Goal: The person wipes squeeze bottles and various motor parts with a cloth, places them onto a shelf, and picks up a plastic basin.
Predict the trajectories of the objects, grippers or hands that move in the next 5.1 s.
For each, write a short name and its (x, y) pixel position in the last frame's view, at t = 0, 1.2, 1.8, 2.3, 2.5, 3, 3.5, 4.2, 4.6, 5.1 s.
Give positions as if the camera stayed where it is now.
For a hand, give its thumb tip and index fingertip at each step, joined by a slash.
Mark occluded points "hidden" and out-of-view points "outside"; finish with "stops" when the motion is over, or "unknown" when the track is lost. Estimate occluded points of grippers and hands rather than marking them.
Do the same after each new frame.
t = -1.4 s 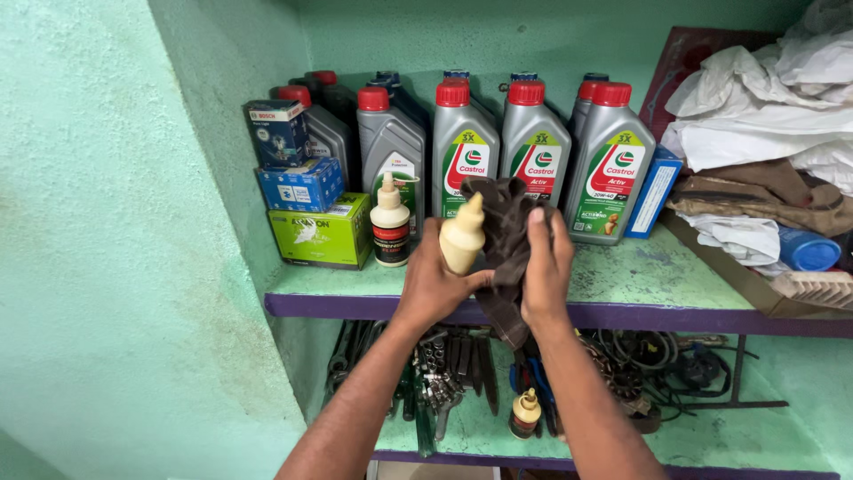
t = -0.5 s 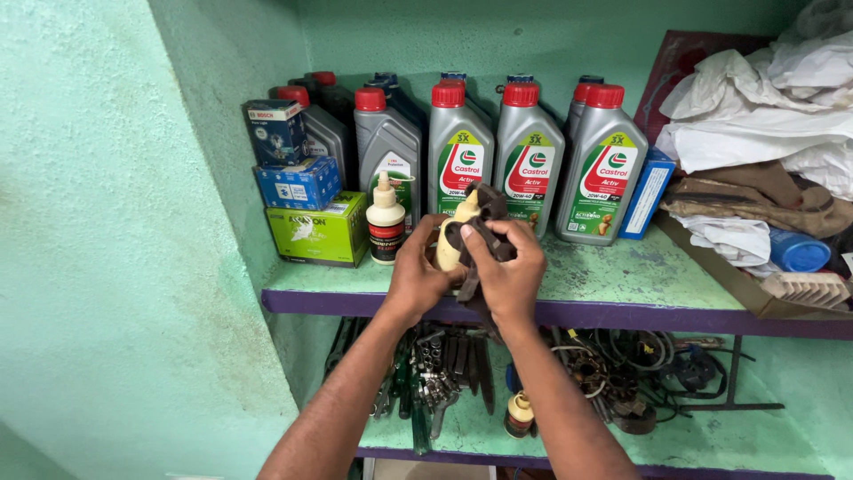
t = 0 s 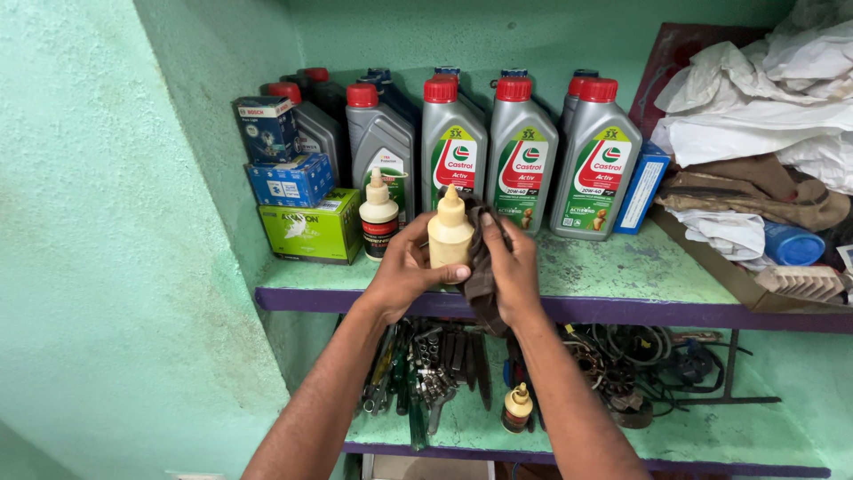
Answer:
plain cream squeeze bottle: (450, 237) (440, 229) (453, 236) (441, 224) (440, 222) (449, 230) (462, 241) (419, 221) stops
dark brown checked cloth: (484, 264) (469, 244) (481, 256) (475, 262) (495, 262) (531, 245) (562, 253) stops
left hand: (466, 275)/(459, 216) (463, 265)/(432, 197) (473, 273)/(446, 199) (468, 266)/(427, 191) (472, 269)/(421, 192) (481, 280)/(435, 198) (483, 295)/(450, 203) (406, 263)/(380, 243) (386, 250)/(378, 245) (453, 252)/(438, 267)
right hand: (488, 220)/(469, 220) (459, 248)/(468, 212) (472, 224)/(467, 219) (462, 252)/(472, 230) (480, 270)/(484, 241) (525, 303)/(523, 253) (469, 261)/(467, 209) (407, 242)/(442, 202) (423, 271)/(448, 220) (502, 286)/(502, 270)

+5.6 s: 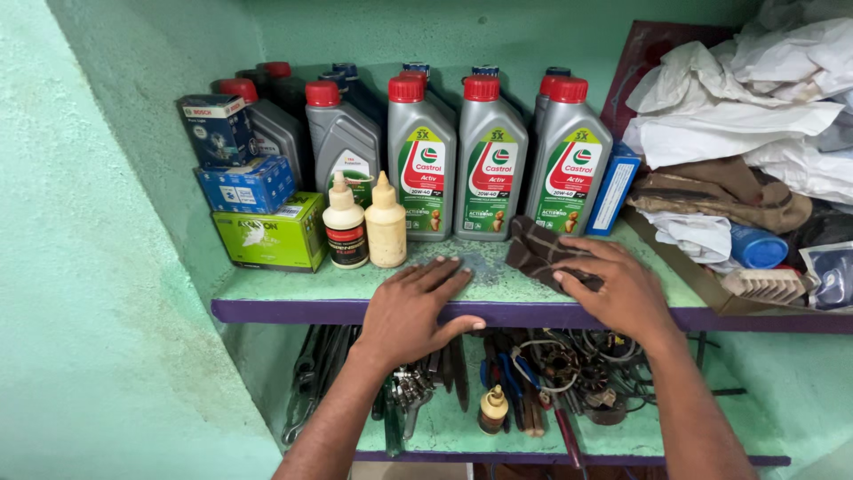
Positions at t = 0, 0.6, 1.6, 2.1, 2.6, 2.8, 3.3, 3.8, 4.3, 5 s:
yellow squeeze bottle with dark label and cap loop: (493, 409) (493, 409) (492, 414) (481, 380) (481, 252) (477, 250) (471, 254) (457, 247) (471, 239) (460, 244)
dark brown checked cloth: (553, 256) (586, 268) (586, 268) (586, 268) (572, 262) (566, 239) (499, 233) (506, 244) (481, 248) (514, 249)
left hand: (482, 327)/(466, 270) (484, 327)/(458, 287) (508, 425)/(485, 399) (520, 417)/(481, 351) (511, 276)/(484, 227) (498, 284)/(479, 231) (489, 292)/(473, 233) (490, 278)/(444, 224) (478, 275)/(453, 232) (496, 278)/(432, 220)
right hand: (560, 280)/(560, 268) (579, 329)/(580, 316) (505, 435)/(508, 400) (580, 382)/(571, 352) (559, 282)/(570, 265) (570, 249)/(570, 248) (494, 239)/(500, 198) (517, 251)/(524, 227) (493, 265)/(488, 234) (531, 249)/(527, 229)

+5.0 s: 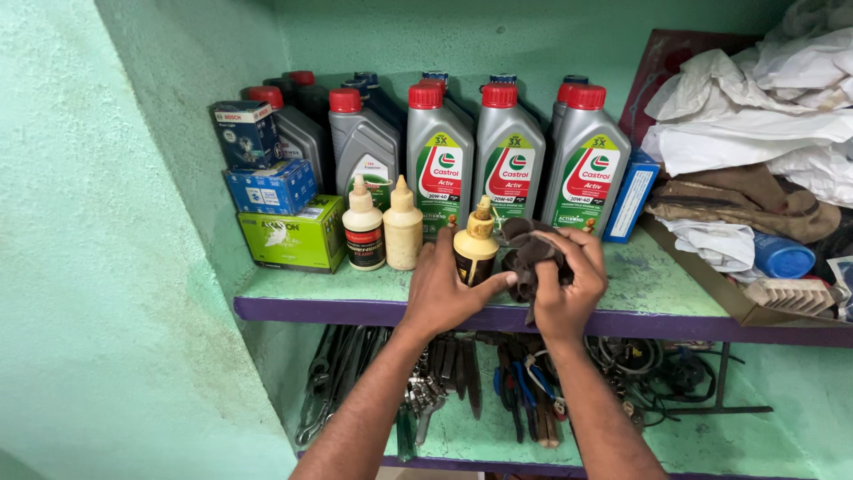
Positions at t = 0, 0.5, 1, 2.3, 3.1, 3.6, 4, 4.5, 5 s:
dark brown checked cloth: (528, 256) (479, 256) (472, 255) (515, 273) (522, 274) (514, 261) (526, 280) (506, 270) (507, 267)
left hand: (510, 284)/(448, 227) (475, 281)/(450, 225) (471, 274)/(456, 239) (492, 290)/(467, 242) (504, 298)/(487, 247) (499, 299)/(465, 233) (492, 312)/(485, 275) (490, 279)/(461, 244) (498, 311)/(472, 212)
right hand: (544, 256)/(541, 236) (481, 282)/(469, 247) (475, 276)/(467, 242) (507, 237)/(495, 234) (496, 219)/(475, 230) (505, 218)/(490, 219) (508, 244)/(462, 240) (505, 244)/(491, 241) (513, 235)/(507, 229)

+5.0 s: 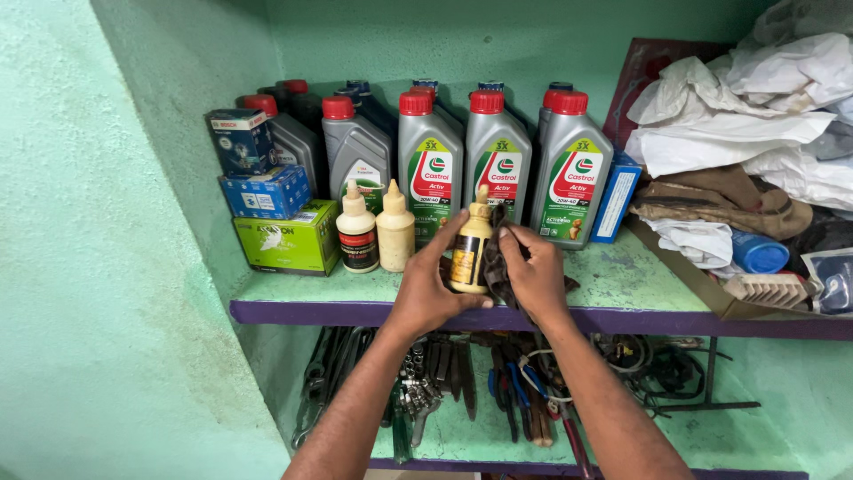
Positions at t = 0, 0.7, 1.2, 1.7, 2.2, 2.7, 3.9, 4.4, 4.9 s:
yellow squeeze bottle with dark label and cap loop: (471, 248) (455, 241) (468, 257) (448, 242) (455, 254) (452, 243) (451, 247) (460, 240) (466, 255)
dark brown checked cloth: (500, 265) (481, 270) (502, 273) (473, 267) (478, 271) (468, 288) (470, 274) (477, 276) (498, 270)
left hand: (490, 305)/(463, 209) (474, 281)/(460, 213) (496, 304)/(466, 227) (465, 280)/(450, 220) (478, 289)/(461, 229) (468, 283)/(453, 222) (477, 287)/(443, 235) (475, 277)/(465, 218) (492, 290)/(460, 229)
right hand: (504, 232)/(499, 227) (470, 283)/(477, 250) (494, 239)/(495, 236) (465, 293)/(477, 255) (466, 261)/(471, 249) (469, 286)/(472, 273) (475, 275)/(476, 241) (476, 271)/(488, 252) (496, 237)/(487, 235)

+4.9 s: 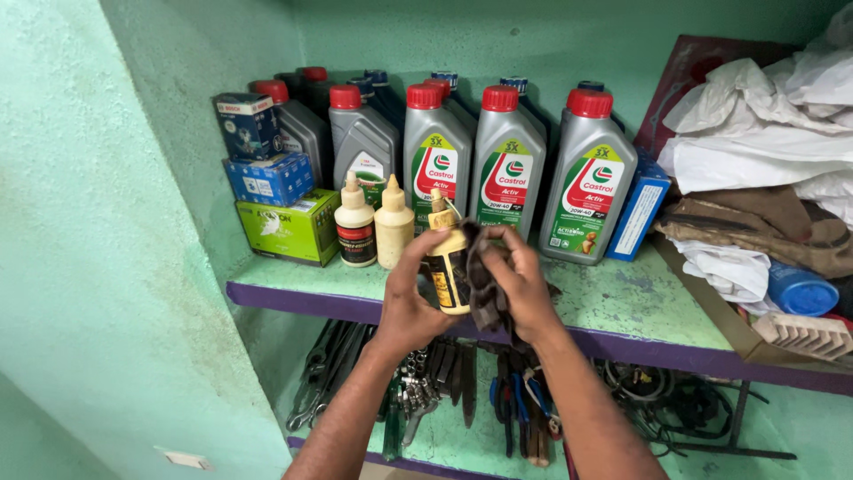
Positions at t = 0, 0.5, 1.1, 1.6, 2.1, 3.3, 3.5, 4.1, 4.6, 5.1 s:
yellow squeeze bottle with dark label and cap loop: (449, 261) (458, 243) (455, 240) (463, 240) (460, 242) (462, 260) (445, 252) (445, 235) (447, 233) (452, 232)
dark brown checked cloth: (485, 280) (482, 267) (495, 265) (492, 262) (487, 274) (498, 290) (488, 269) (450, 274) (451, 279) (471, 259)
left hand: (476, 301)/(442, 233) (470, 310)/(444, 217) (481, 252)/(457, 222) (494, 273)/(454, 208) (447, 252)/(456, 221) (479, 275)/(466, 237) (435, 234)/(456, 227) (430, 215)/(449, 228) (416, 217)/(462, 226) (416, 231)/(455, 218)
right hand: (486, 244)/(479, 241) (469, 261)/(492, 232) (515, 234)/(503, 226) (480, 251)/(489, 225) (476, 249)/(484, 237) (495, 244)/(483, 246) (511, 235)/(501, 235) (445, 302)/(448, 269) (465, 266)/(461, 237) (456, 282)/(447, 247)

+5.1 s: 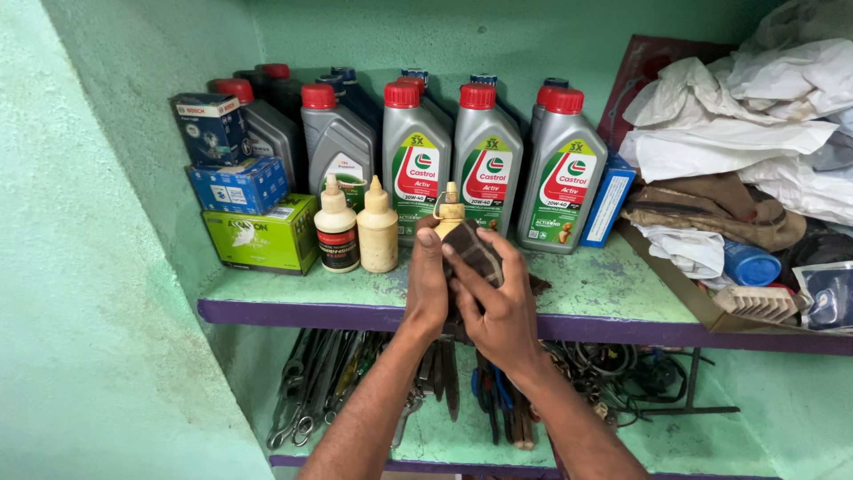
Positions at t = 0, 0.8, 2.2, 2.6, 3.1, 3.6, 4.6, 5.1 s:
yellow squeeze bottle with dark label and cap loop: (450, 233) (440, 255) (445, 250) (445, 253) (444, 247) (448, 245) stops
dark brown checked cloth: (473, 259) (506, 281) (473, 296) (476, 281) (492, 330) (472, 301) (478, 314) (471, 288)
left hand: (420, 234)/(447, 219) (452, 244)/(434, 230) (438, 228)/(458, 239) (444, 227)/(465, 230) (417, 217)/(452, 228) (411, 222)/(459, 233) (423, 224)/(457, 240) (434, 228)/(458, 238)
right hand: (459, 282)/(451, 248) (505, 265)/(506, 245) (465, 276)/(468, 260) (473, 246)/(475, 243) (477, 309)/(479, 293) (462, 290)/(470, 274) (466, 322)/(467, 305) (468, 281)/(466, 264)

